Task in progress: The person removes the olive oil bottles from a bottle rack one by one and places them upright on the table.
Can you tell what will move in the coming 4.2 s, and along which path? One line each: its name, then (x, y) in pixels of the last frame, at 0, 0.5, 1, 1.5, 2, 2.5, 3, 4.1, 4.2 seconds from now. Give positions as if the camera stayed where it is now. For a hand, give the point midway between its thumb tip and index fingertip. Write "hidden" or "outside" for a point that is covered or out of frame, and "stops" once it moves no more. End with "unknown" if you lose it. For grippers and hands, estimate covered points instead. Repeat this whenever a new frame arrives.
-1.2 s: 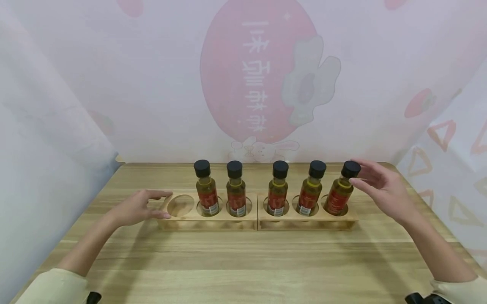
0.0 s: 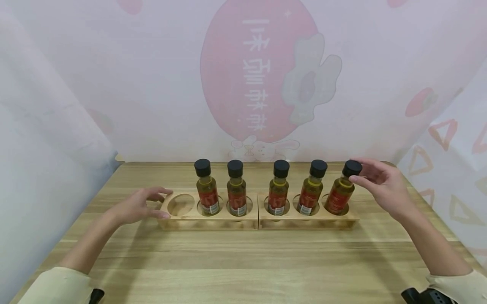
olive oil bottle with red label and black cap: (342, 188) (342, 189) (343, 189) (346, 187) (347, 185) (349, 182) (349, 179) (357, 164) (357, 164)
right hand: (339, 170) (339, 170) (341, 171) (346, 168) (348, 164) (351, 158) (353, 152) (359, 140) (359, 139)

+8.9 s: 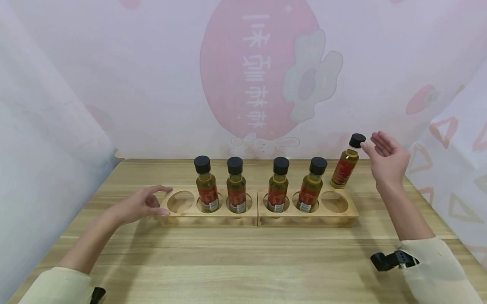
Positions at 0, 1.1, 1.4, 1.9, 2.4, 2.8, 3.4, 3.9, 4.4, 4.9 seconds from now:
right hand: (359, 137) (329, 143) (322, 152) (315, 158) (308, 167) stops

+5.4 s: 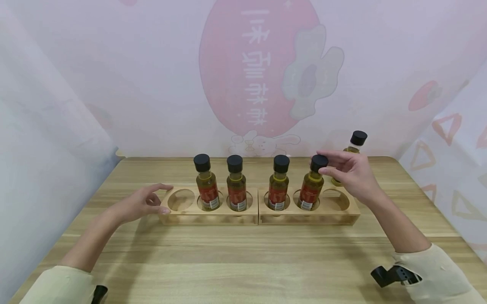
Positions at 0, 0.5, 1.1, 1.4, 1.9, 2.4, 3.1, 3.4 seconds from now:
olive oil bottle with red label and black cap: (312, 183) (313, 184) (314, 182) (314, 180) (316, 178) (317, 172) (321, 164) (322, 161)
right hand: (307, 162) (308, 162) (309, 159) (311, 157) (313, 153) (316, 149) (323, 142) (325, 140)

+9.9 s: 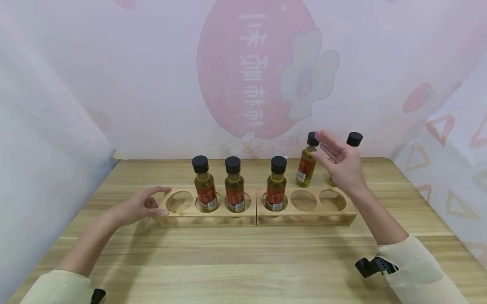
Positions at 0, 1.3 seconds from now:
right hand: (306, 143) (272, 165)

